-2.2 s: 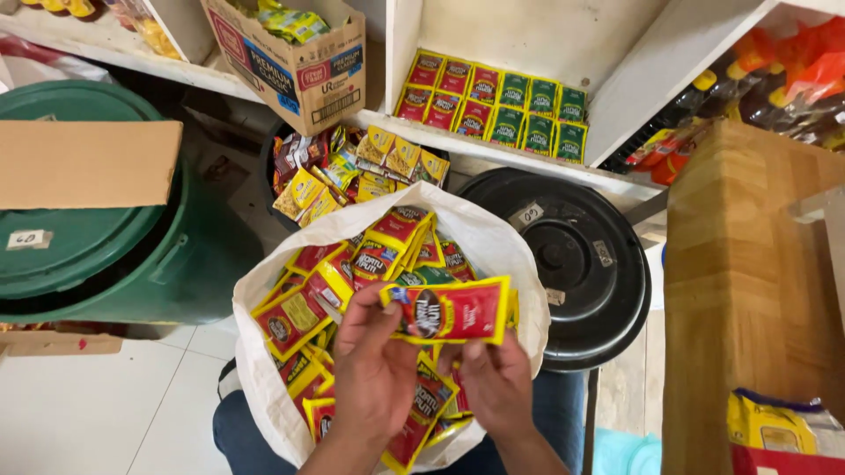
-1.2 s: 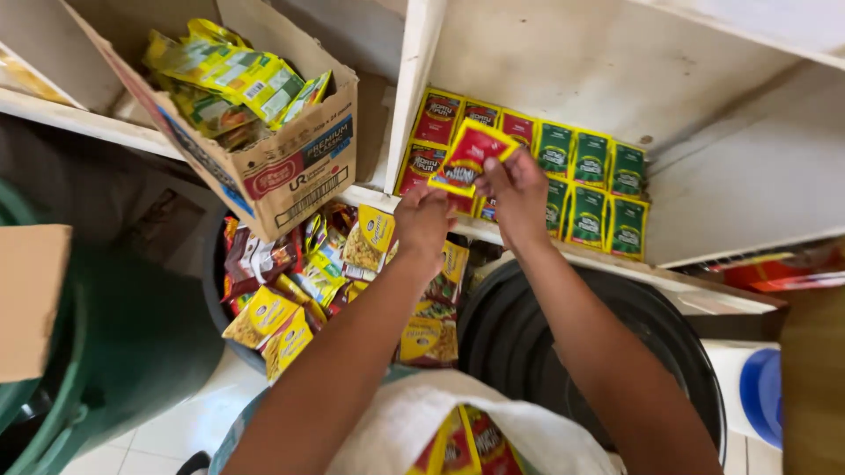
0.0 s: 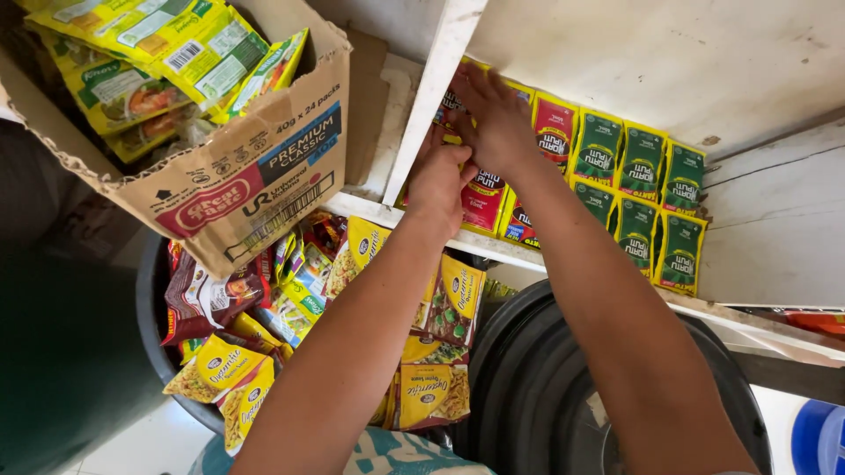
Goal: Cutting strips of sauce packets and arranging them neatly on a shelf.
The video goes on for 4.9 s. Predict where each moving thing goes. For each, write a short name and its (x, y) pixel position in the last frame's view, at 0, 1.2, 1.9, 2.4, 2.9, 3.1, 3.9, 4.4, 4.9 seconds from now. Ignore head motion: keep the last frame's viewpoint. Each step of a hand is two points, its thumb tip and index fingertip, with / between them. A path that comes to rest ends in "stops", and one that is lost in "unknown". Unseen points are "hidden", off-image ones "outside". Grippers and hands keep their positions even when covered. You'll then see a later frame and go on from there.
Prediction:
red and yellow soy sauce packet: (456, 95) (442, 84) stops
red and yellow soy sauce packet: hidden outside outside outside outside outside (514, 244) (464, 145) (479, 157)
left hand: (464, 155)/(448, 116) outside outside outside outside outside (462, 237)/(466, 232) (447, 175)/(430, 156) (434, 202)/(432, 167)
right hand: (456, 117)/(451, 77) outside outside outside outside outside (521, 247)/(525, 254) (466, 170)/(466, 168) (451, 166)/(463, 149)

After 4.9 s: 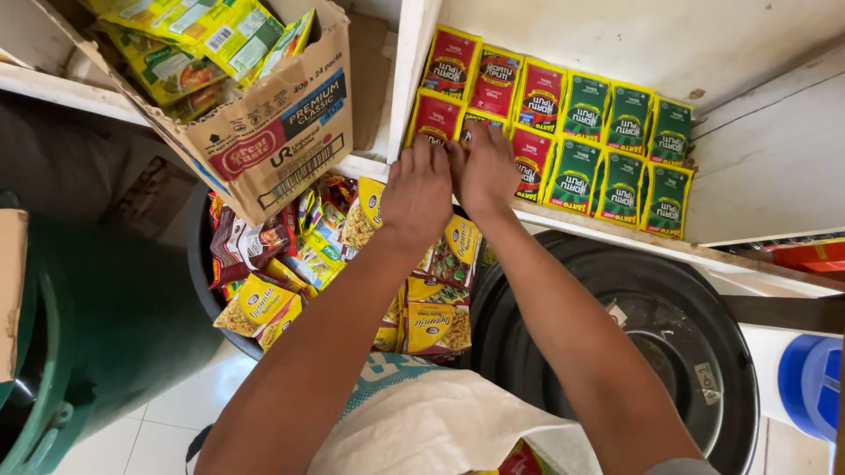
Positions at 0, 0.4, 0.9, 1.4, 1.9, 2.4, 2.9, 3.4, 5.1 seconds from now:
red and yellow soy sauce packet: (478, 135) (489, 138) (468, 176) stops
left hand: (437, 175)/(434, 143) (440, 189)/(435, 148) (415, 250)/(409, 224) outside outside outside outside outside unknown
right hand: (453, 145)/(463, 130) (447, 144)/(443, 125) (489, 190)/(493, 161) outside outside outside outside outside outside

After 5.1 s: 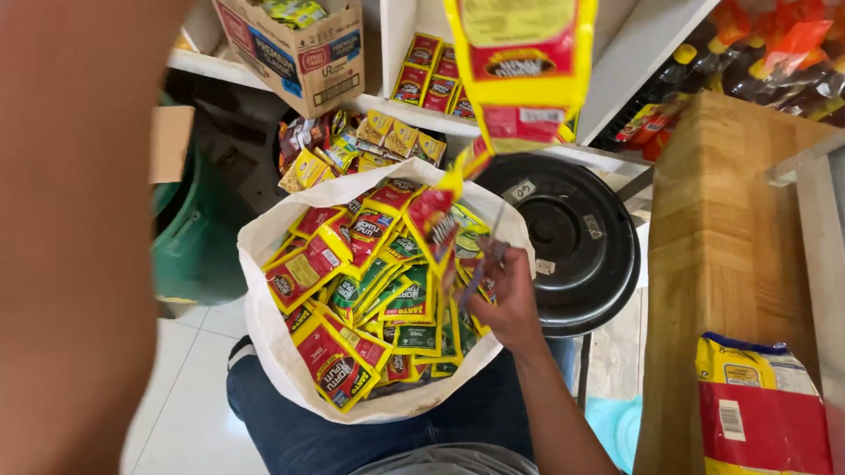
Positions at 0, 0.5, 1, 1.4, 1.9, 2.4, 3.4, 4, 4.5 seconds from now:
purple-handled scissors: (481, 267) (478, 150) (551, 153) (510, 209) (449, 361) (406, 388) (370, 403) (360, 403) (362, 407)
long strip of red sauce packets: hidden hidden (359, 182) (372, 273) (376, 288) (393, 283) (399, 304) (397, 309) (397, 312)
right hand: (455, 299)/(492, 256) (467, 175)/(428, 143) (561, 177)/(509, 176) (508, 245)/(500, 231) (458, 383)/(452, 395) (438, 451)/(426, 441) (405, 474)/(384, 453) (397, 462)/(371, 457) outside/(375, 457)

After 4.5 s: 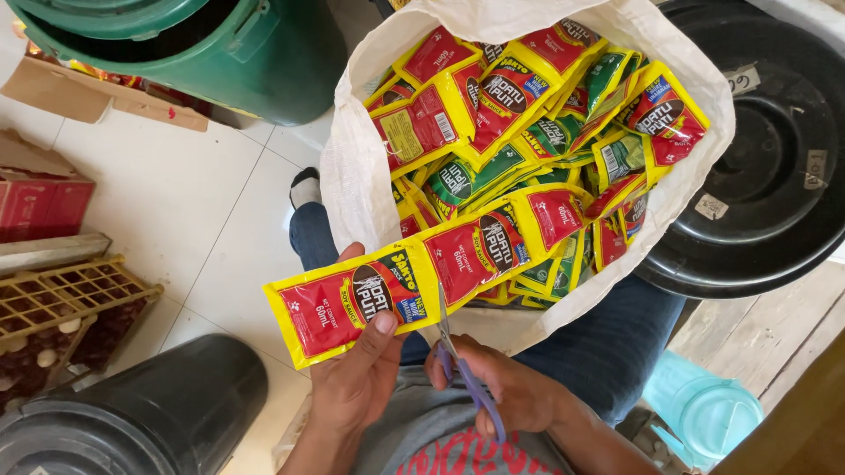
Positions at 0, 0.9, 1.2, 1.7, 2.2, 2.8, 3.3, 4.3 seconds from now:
right hand: (473, 432)/(439, 382) (474, 428)/(436, 385) (478, 425)/(437, 387) (464, 421)/(440, 396) (460, 427)/(441, 412) (467, 416)/(446, 404) (465, 460)/(432, 400) (452, 428)/(438, 404)

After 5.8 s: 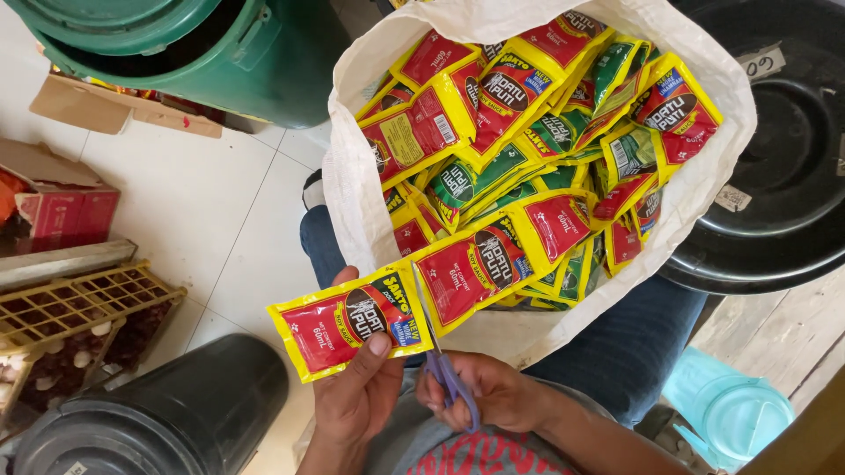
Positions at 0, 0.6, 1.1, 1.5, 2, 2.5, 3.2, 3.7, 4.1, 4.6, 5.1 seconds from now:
purple-handled scissors: (436, 348) (435, 343) (433, 329) (433, 332) (431, 322) (431, 323) (462, 318) (485, 216) (483, 130) hidden hidden
red and yellow soy sauce packet: hidden hidden hidden hidden hidden (358, 331) (338, 350) (399, 305) (559, 189) outside outside
left hand: (383, 341)/(355, 276) (385, 342)/(358, 278) (385, 344)/(359, 279) (387, 346)/(363, 281) (386, 346)/(361, 282) (386, 347)/(364, 282) (337, 352)/(348, 306) (419, 328)/(403, 284) (570, 222)/(589, 160) outside outside
right hand: (453, 412)/(440, 402) (449, 396)/(439, 398) (450, 393)/(428, 377) (457, 389)/(439, 391) (458, 375)/(425, 369) (463, 378)/(445, 382) (459, 375)/(458, 369) (507, 251)/(528, 229) (624, 224)/(632, 197) outside outside

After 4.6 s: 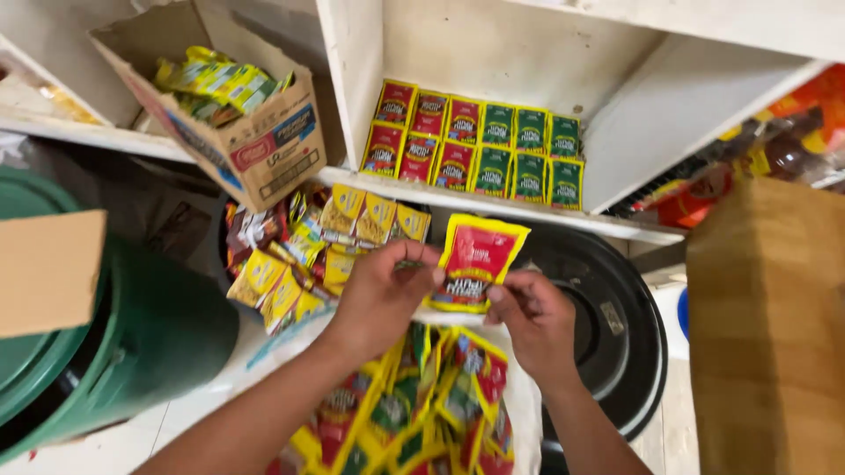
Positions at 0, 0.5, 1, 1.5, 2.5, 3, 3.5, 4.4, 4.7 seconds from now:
long strip of red sauce packets: outside outside outside outside outside outside outside (412, 474) outside
red and yellow soy sauce packet: (477, 264) (442, 120) (432, 83) (419, 89) (422, 92) (422, 92) (422, 92) (422, 92) hidden
left hand: (437, 276)/(437, 264) (412, 105)/(417, 106) (403, 83)/(413, 75) (407, 109)/(412, 86) (299, 228)/(321, 211) outside unknown
right hand: (493, 290)/(494, 280) (446, 125)/(446, 123) (435, 87)/(434, 86) (424, 93)/(419, 69) (495, 195)/(490, 180) outside outside outside outside

